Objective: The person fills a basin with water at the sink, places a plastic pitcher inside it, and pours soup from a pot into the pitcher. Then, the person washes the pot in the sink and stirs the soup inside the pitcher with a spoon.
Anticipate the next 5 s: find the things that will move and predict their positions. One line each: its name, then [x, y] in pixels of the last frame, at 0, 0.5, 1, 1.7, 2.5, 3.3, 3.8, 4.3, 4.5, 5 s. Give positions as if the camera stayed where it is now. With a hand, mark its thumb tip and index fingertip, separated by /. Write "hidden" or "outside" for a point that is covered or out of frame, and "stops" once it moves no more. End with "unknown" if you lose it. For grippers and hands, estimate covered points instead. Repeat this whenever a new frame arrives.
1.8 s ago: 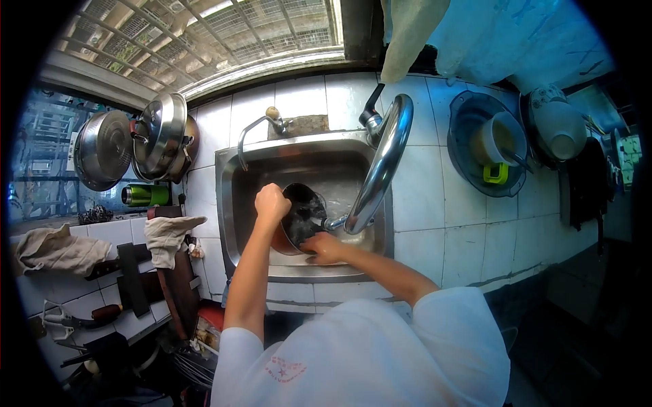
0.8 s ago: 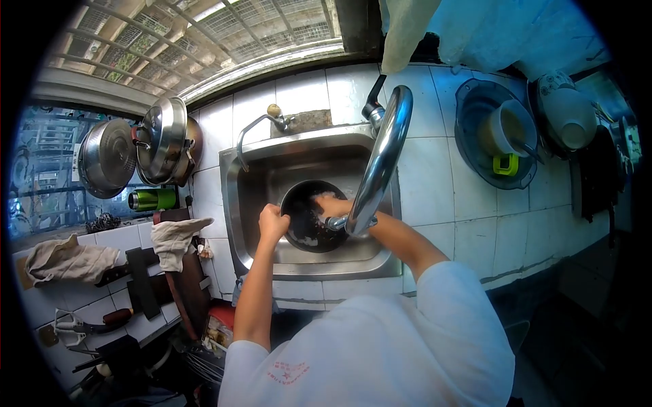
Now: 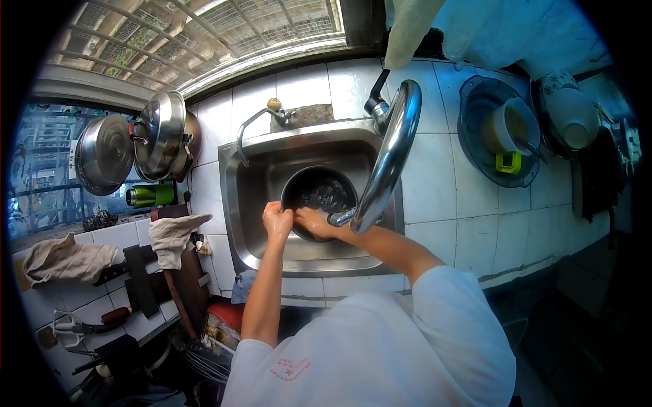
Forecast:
orange pot with black interior: [319, 203] [325, 208] [321, 207] [325, 216] [307, 226] [313, 209] [295, 200] [307, 213] [315, 208] [316, 206]
left hand: [287, 209]/[287, 207] [291, 216]/[293, 218] [290, 209]/[290, 212] [297, 228]/[298, 231] [290, 233]/[286, 233] [337, 199]/[329, 184] [295, 223]/[265, 218] [294, 233]/[282, 223] [300, 235]/[296, 216] [299, 235]/[294, 214]
right hand: [303, 226]/[294, 220] [307, 230]/[306, 231] [327, 220]/[324, 217] [299, 217]/[299, 221] [321, 184]/[324, 173] [312, 228]/[313, 220] [315, 221]/[319, 215] [312, 210]/[304, 197] [295, 225]/[293, 207] [307, 215]/[299, 198]

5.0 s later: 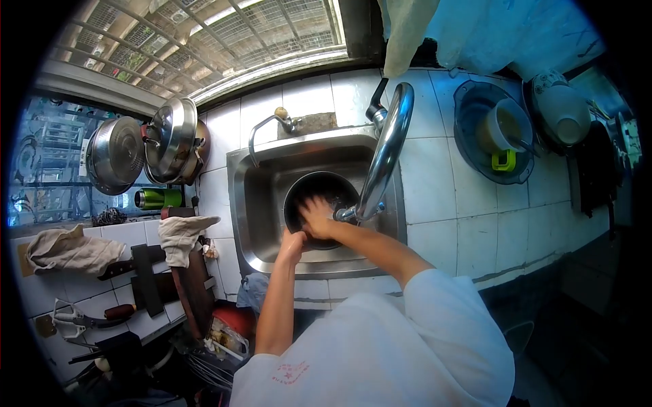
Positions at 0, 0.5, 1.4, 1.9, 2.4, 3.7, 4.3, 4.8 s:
orange pot with black interior: [321, 209] [323, 210] [332, 221] [329, 213] [334, 217] [352, 213] [431, 203] [483, 173]
left hand: [304, 236]/[300, 217] [310, 236]/[312, 221] [324, 243]/[332, 233] [316, 248]/[319, 229] [323, 248]/[328, 231] [340, 246]/[344, 230] [408, 231]/[410, 218] [482, 181]/[462, 186]
right hand: [312, 218]/[305, 203] [318, 221]/[320, 219] [349, 216]/[346, 202] [319, 218]/[321, 215] [339, 211]/[337, 206] [380, 109]/[379, 93] [441, 252]/[455, 224] [480, 207]/[486, 203]

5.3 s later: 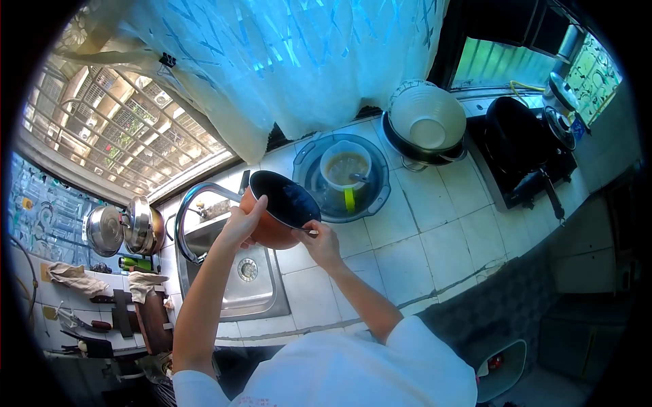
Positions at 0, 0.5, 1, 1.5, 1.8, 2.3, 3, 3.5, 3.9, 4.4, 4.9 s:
orange pot with black interior: [279, 210] [281, 203] [285, 197] [295, 193] [296, 192] [275, 240] [223, 278] stops
left hand: [267, 196]/[245, 214] [279, 189]/[245, 201] [296, 177]/[253, 186] [316, 175]/[267, 172] [317, 176]/[269, 172] [253, 247]/[241, 255] [219, 301]/[229, 296] [220, 298]/[225, 290] [221, 298]/[228, 291] [222, 305]/[223, 293] [223, 303]/[223, 289]
right hand: [294, 231]/[302, 233] [299, 224]/[305, 228] [305, 219]/[307, 227] [314, 213]/[311, 223] [317, 213]/[313, 222] [294, 262]/[302, 258] [248, 187]/[252, 192] [247, 175]/[250, 178] [247, 173]/[251, 177] [248, 172]/[250, 175] [243, 173]/[246, 174]

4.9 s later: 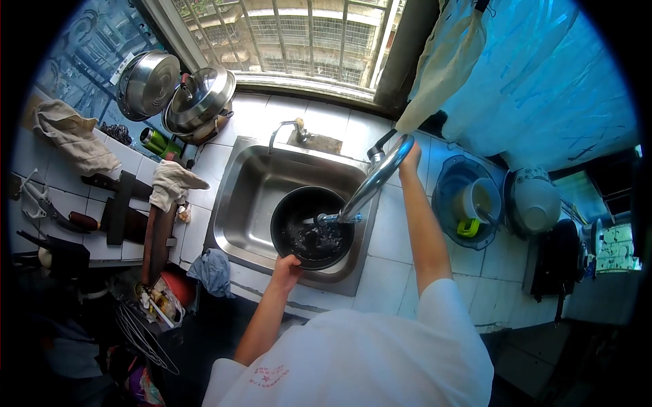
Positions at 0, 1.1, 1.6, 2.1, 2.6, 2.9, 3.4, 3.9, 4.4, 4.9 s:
orange pot with black interior: [312, 228] [319, 225] [319, 227] [313, 221] [318, 215] [326, 214] [326, 217] [329, 225] [368, 234] [433, 222]
left hand: [297, 262]/[300, 244] [303, 256]/[301, 238] [299, 257]/[295, 235] [296, 253]/[292, 234] [298, 247]/[295, 227] [306, 244]/[303, 222] [304, 247]/[305, 224] [308, 254]/[316, 239] [338, 257]/[347, 246] [419, 233]/[412, 231]
right hand: [401, 138]/[400, 140] [303, 249]/[299, 245] [306, 253]/[306, 250] [310, 236]/[311, 212] [315, 229]/[310, 227] [326, 198]/[326, 195] [360, 169]/[368, 155] [380, 156]/[383, 141] [395, 252]/[411, 242] [439, 244]/[449, 233]

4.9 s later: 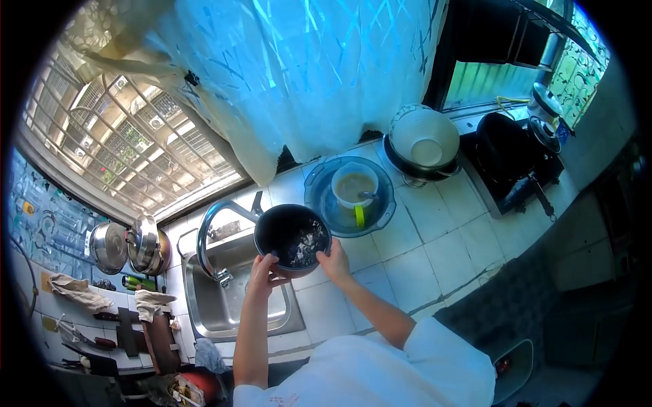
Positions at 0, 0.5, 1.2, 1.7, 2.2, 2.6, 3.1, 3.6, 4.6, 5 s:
orange pot with black interior: [292, 240] [288, 227] [286, 225] [296, 254] [366, 289] [438, 269] [459, 226] stops
left hand: [273, 257]/[276, 258] [283, 225]/[263, 222] [284, 219]/[261, 215] [286, 275]/[274, 270] [337, 315]/[327, 304] [354, 328]/[356, 325] [374, 307]/[372, 308] [376, 293]/[375, 291] [344, 372]/[340, 370] [341, 355]/[345, 353]
right hand: [318, 251]/[326, 237] [318, 242]/[320, 236] [316, 242]/[318, 239] [329, 265]/[336, 255] [388, 317]/[391, 318] [456, 298]/[457, 302] [483, 245]/[484, 249] [491, 242]/[496, 245] [442, 338]/[445, 344] [437, 350]/[443, 353]

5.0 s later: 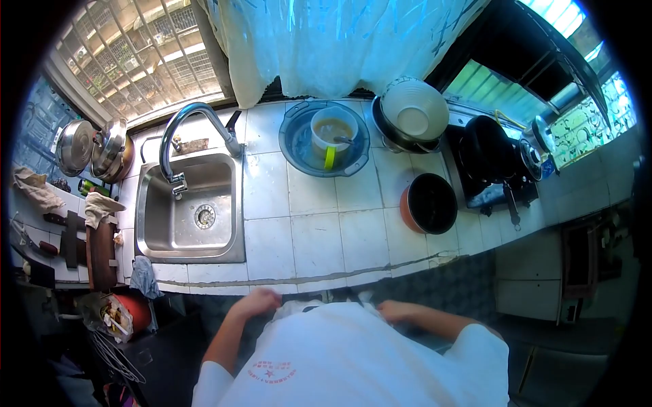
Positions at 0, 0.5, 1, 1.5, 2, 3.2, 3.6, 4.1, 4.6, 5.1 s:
metal spoon: [344, 140] [344, 140] [339, 121] [338, 124] [335, 126] [350, 121] [344, 128] [348, 135] [352, 125] [335, 126]
left hand: [276, 298]/[281, 297] [325, 182]/[327, 182] [326, 174]/[327, 173] [325, 177]/[322, 175] [325, 184]/[301, 176] [320, 171]/[307, 160] [322, 163]/[314, 163] [318, 159]/[310, 161] [310, 158]/[301, 161] [309, 159]/[304, 158]
right hand: [375, 317]/[380, 323] [355, 167]/[361, 158] [332, 119]/[339, 119] [341, 114]/[341, 112] [335, 128]/[335, 125] [370, 108]/[363, 112] [349, 124]/[349, 124] [372, 121]/[361, 127] [385, 113]/[373, 118] [341, 120]/[337, 122]

